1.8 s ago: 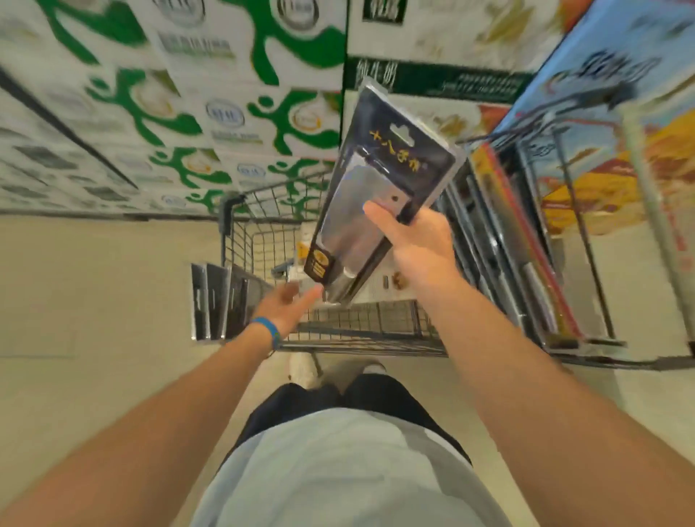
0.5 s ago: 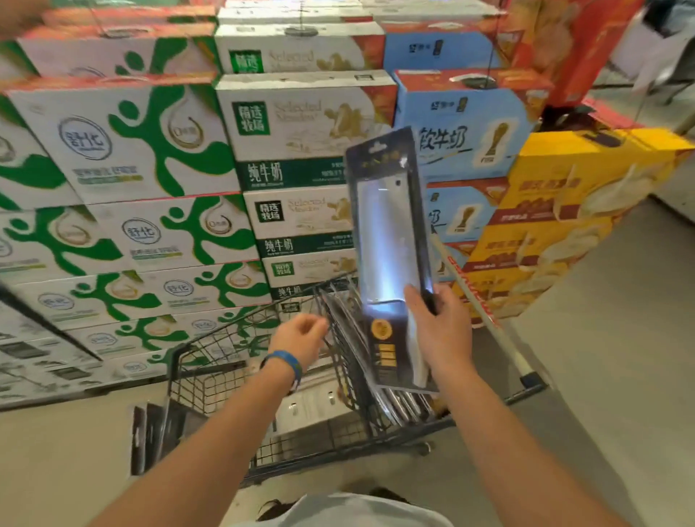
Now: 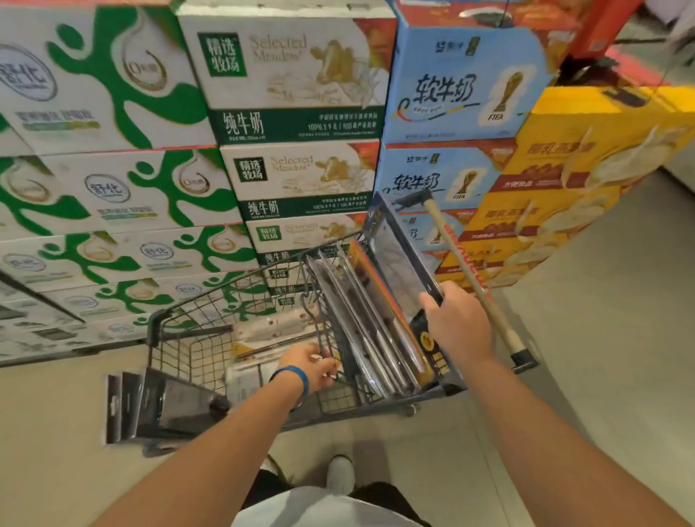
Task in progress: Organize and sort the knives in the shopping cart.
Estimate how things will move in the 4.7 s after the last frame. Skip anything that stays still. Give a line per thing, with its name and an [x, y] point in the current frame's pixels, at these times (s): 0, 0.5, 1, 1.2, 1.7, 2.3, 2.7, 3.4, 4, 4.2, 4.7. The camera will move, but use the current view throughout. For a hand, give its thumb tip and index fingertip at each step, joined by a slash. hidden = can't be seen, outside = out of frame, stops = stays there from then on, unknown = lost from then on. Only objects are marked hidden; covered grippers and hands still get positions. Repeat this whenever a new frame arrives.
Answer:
cleaver in black blister pack: [410, 288] [383, 309] [399, 319] stops
cleaver in black blister pack with white back: [261, 378] [261, 378] [261, 378] [261, 378] [261, 378] [233, 367] [229, 371] [214, 347] [217, 347] [220, 350] [190, 349]
stack of three black cleaver packs: [165, 406] [165, 406] [165, 406] [165, 406] [165, 406] [165, 406] [165, 406] [134, 407] [139, 400] stops
left hand: [329, 363]/[329, 363] [330, 362]/[332, 376] [240, 415]/[238, 429] [245, 420]/[233, 446] [247, 419]/[243, 444] [251, 421]/[243, 449] [207, 398]/[207, 374] [199, 409]/[201, 381] [198, 402]/[200, 386] [205, 400]/[208, 382] [206, 402]/[204, 390]
right hand: [426, 290]/[432, 299] [389, 298]/[396, 298] [246, 395]/[261, 405] [268, 401]/[282, 406] [293, 396]/[285, 367] [302, 389]/[287, 358] [298, 399]/[285, 368] [284, 351]/[289, 354] [285, 355]/[287, 357] [287, 363]/[283, 359] [263, 363]/[266, 363]

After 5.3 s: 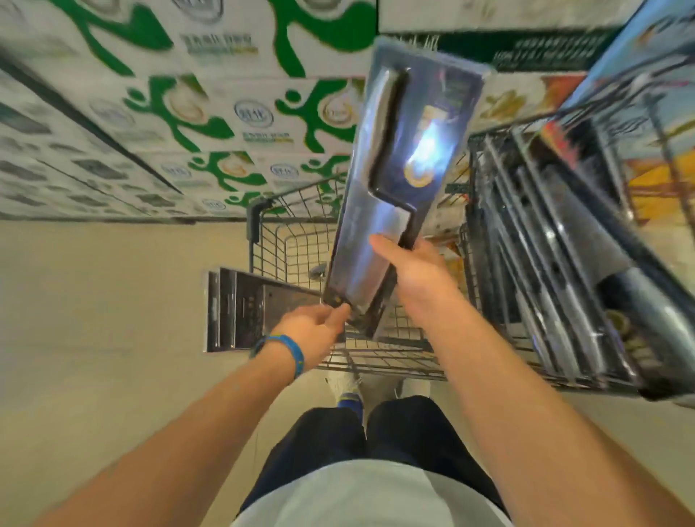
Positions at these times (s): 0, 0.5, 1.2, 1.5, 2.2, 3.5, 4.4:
cleaver in black blister pack with white back: [396, 190] [505, 151] [668, 76] outside outside [651, 234] [630, 254]
left hand: [354, 304]/[354, 323] [403, 200]/[449, 218] [666, 4]/[629, 49] outside [501, 298]/[494, 321] [513, 299]/[496, 311] [377, 332]/[381, 342]
right hand: [370, 234]/[373, 231] [445, 219]/[424, 210] outside outside outside [688, 256]/[686, 269] [376, 296]/[374, 296]

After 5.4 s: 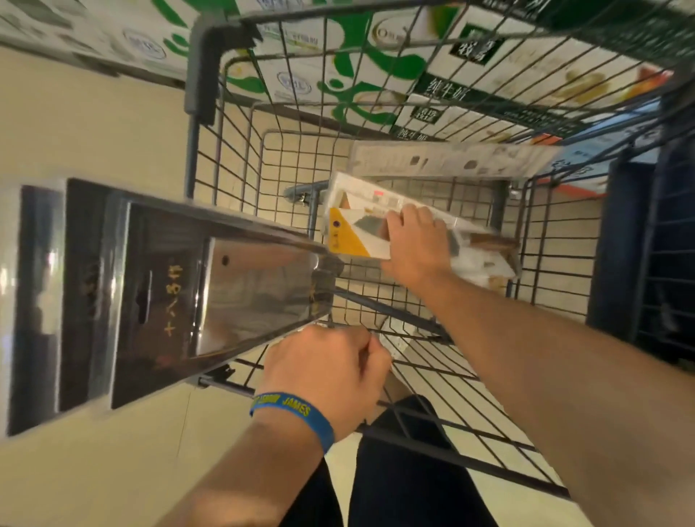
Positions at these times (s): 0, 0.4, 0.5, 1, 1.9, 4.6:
wood-handled knife in white and yellow pack: [418, 241] [412, 243] [414, 246] [419, 263] [370, 239] [371, 190]
wood-handled knife in white and yellow pack: [417, 271] [406, 278] [403, 271] hidden hidden [378, 218]
white-backed knife pack: [418, 212] [418, 212] [418, 212] [418, 212] [419, 207] [386, 162]
left hand: [380, 335]/[351, 370] [380, 336]/[353, 370] [382, 334]/[354, 368] [386, 339]/[363, 367] [383, 223]/[374, 235] [325, 180]/[345, 194]
right hand: [384, 256]/[393, 223] [388, 270]/[409, 213] [391, 285]/[414, 214] [406, 285]/[415, 229] [375, 256]/[379, 214] [445, 183]/[446, 184]

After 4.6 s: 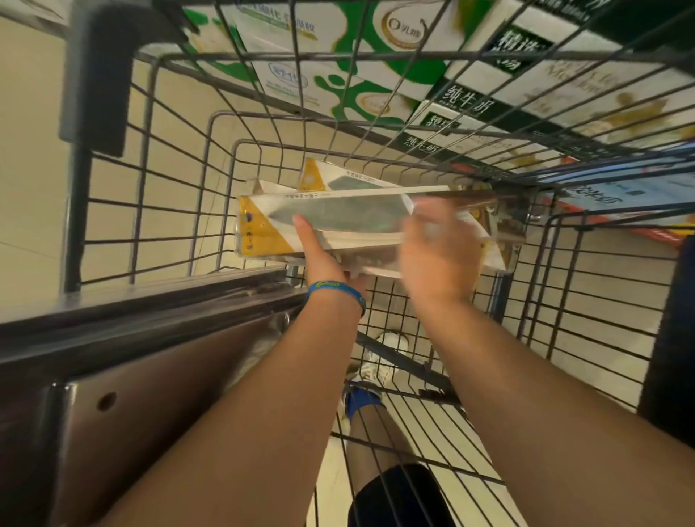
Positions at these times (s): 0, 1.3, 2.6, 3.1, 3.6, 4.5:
wood-handled knife in white and yellow pack: [364, 221] [363, 212] [374, 193] stops
wood-handled knife in white and yellow pack: [369, 259] [361, 245] [366, 245] [380, 258] stops
white-backed knife pack: [386, 190] [370, 177] [406, 219] [406, 219] hidden hidden
left hand: [306, 208]/[332, 223] [352, 209]/[355, 257] [326, 233]/[358, 264] [386, 398]/[417, 452] unknown
right hand: [456, 221]/[457, 220] [488, 229]/[473, 225] unknown

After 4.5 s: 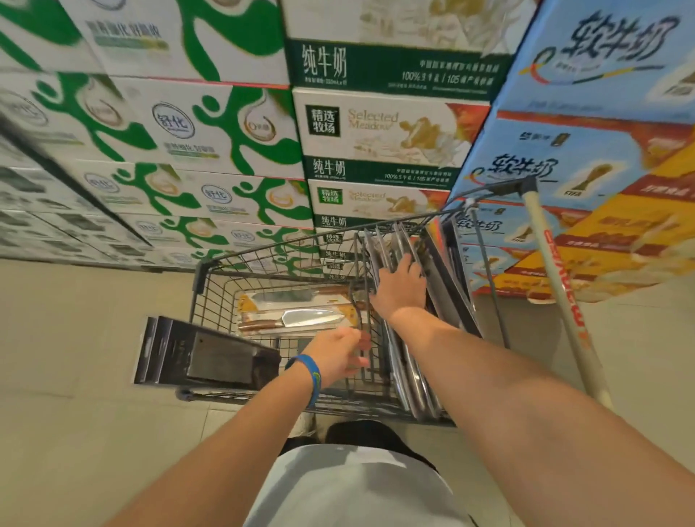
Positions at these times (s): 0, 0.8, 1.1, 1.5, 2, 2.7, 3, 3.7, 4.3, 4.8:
bunch of steel knives in blister packs: [396, 326] [396, 326] [399, 322] [398, 317] [394, 316] [394, 322] [395, 322] [385, 268] outside [231, 279]
left hand: [359, 334]/[371, 338] [369, 337]/[363, 370] [369, 339]/[365, 371] [372, 341]/[364, 374] [372, 343]/[363, 376] [372, 344]/[363, 374] [371, 344]/[364, 377] [365, 342]/[360, 367] outside [218, 228]/[271, 249]
right hand: [376, 290]/[386, 275] [382, 269]/[388, 257] [377, 264]/[389, 259] [381, 253]/[392, 259] [367, 240]/[380, 250] [368, 230]/[378, 243] [369, 241]/[374, 248] [397, 201]/[409, 217] [274, 91]/[282, 37] [235, 325]/[267, 244]

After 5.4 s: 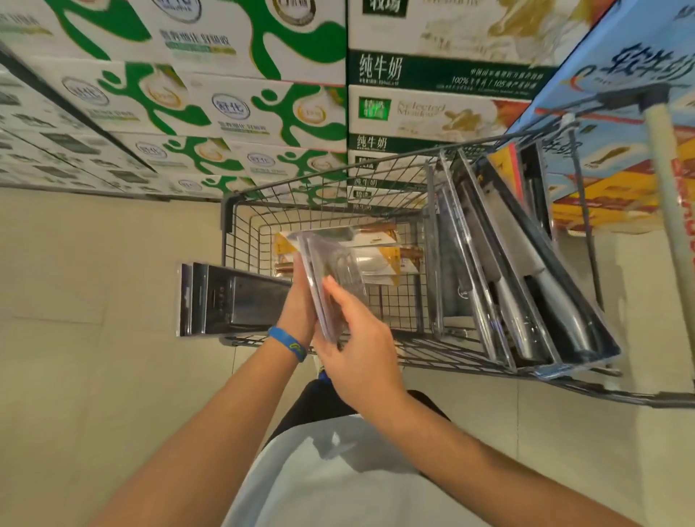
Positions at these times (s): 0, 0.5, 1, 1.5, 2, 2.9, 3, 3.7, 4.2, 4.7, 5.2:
cleaver in black blister pack: [505, 266] [505, 266] [505, 266] [505, 266] [524, 235] outside hidden [364, 263] [351, 292] [377, 313] [380, 316]
bunch of steel knives in blister packs: [328, 285] [342, 304] [357, 302] [357, 317] [356, 318] [337, 317] [337, 317] [339, 307] [330, 305] [360, 318] [345, 313]
steel knife in black blister pack: [475, 266] [475, 266] [475, 266] [476, 271] [495, 222] hidden hidden [348, 269] [342, 296] [369, 316] [365, 316]
left hand: [301, 252]/[346, 270] [346, 276]/[348, 275] [351, 307]/[346, 288] [350, 321]/[344, 273] [349, 314]/[346, 277] [326, 311]/[324, 278] [326, 308]/[322, 277] [339, 296]/[335, 270] [337, 293]/[332, 267] [377, 307]/[357, 276] [356, 311]/[340, 274]
right hand: [314, 334]/[326, 277] [317, 345]/[326, 320] [386, 279]/[376, 264] [441, 209]/[458, 196] [498, 171]/[505, 185] [366, 126]/[366, 49] [333, 86]/outside [352, 299]/[357, 284] [349, 317]/[352, 320] [356, 360]/[374, 366] [512, 218]/[528, 209]

